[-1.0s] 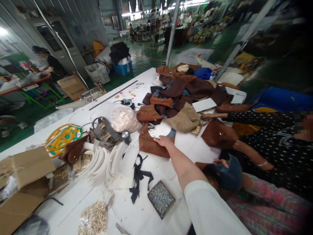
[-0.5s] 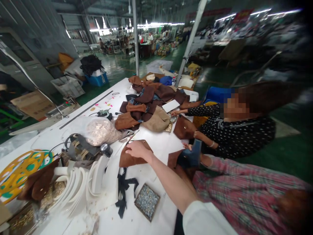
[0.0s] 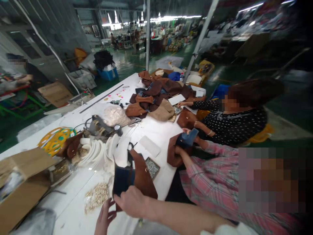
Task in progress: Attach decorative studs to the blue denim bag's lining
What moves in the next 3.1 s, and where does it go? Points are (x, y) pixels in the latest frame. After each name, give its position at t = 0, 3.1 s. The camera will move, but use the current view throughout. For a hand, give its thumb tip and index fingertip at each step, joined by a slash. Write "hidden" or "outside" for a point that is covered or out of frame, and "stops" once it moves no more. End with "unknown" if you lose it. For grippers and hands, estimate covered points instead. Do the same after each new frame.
brown bag with blue denim lining: (134, 181) (129, 200)
right hand: (122, 203)/(118, 198) (141, 145)/(145, 145)

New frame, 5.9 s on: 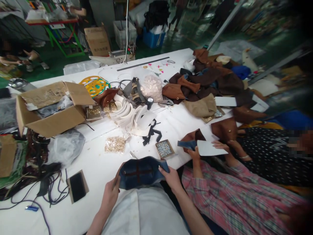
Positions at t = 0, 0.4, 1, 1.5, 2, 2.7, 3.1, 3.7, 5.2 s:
brown bag with blue denim lining: (141, 174) (140, 170) (142, 169) (142, 171) (146, 167) hidden hidden (145, 162) (150, 170)
white rectangular stiffener panel: hidden hidden hidden hidden (146, 117) (144, 114) (146, 116) (156, 113) (145, 167)
left hand: (121, 177)/(121, 186) (124, 175)/(123, 184) (126, 170)/(126, 168) (120, 164)/(124, 166) (134, 152)/(135, 156) unknown
right hand: (160, 167)/(160, 167) (158, 169)/(158, 166) (163, 167)/(159, 167) (165, 171)/(161, 174) (155, 120)/(153, 119) (151, 118)/(146, 116) (154, 117)/(148, 114) (156, 123)/(164, 106) (147, 174)/(140, 159)

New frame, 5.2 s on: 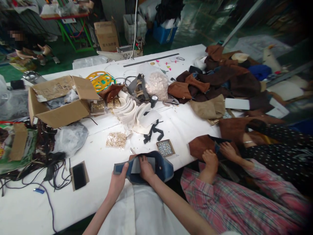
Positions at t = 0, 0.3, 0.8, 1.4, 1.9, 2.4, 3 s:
left hand: (127, 163)/(128, 163) (129, 164)/(130, 165) (131, 163)/(129, 170) (133, 166)/(129, 175) (133, 167)/(131, 174) (134, 168)/(133, 173) (134, 168)/(134, 172)
right hand: (144, 172)/(139, 156) (138, 171)/(139, 157) (137, 162)/(141, 160) (140, 162)/(141, 157) (139, 162)/(141, 158) (139, 161)/(141, 156) (143, 168)/(149, 163)

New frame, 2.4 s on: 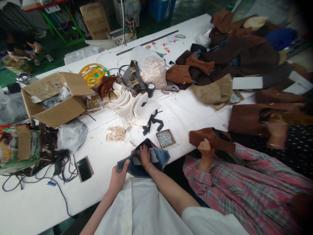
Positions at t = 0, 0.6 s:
right hand: (137, 153)/(140, 149) (142, 159)/(148, 154)

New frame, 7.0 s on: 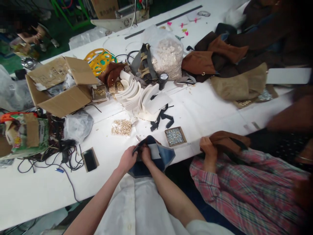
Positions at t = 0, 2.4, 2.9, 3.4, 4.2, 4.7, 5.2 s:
brown bag with blue denim lining: (149, 157) (141, 160) (143, 159) (143, 161) hidden hidden (152, 166)

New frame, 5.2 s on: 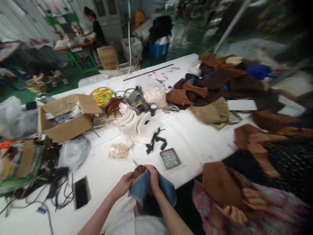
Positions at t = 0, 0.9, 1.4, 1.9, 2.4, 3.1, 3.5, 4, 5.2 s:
brown bag with blue denim lining: (149, 188) (149, 186) (149, 185) (148, 185) (146, 185) (145, 180) (145, 182) (144, 184) (141, 187)
right hand: (148, 170)/(143, 167) (147, 170)/(143, 167) (145, 169)/(142, 166) (145, 169)/(141, 165) (144, 169)/(140, 165) (143, 165)/(140, 163) (142, 166)/(140, 163) (143, 169)/(141, 167) (143, 172)/(139, 170)

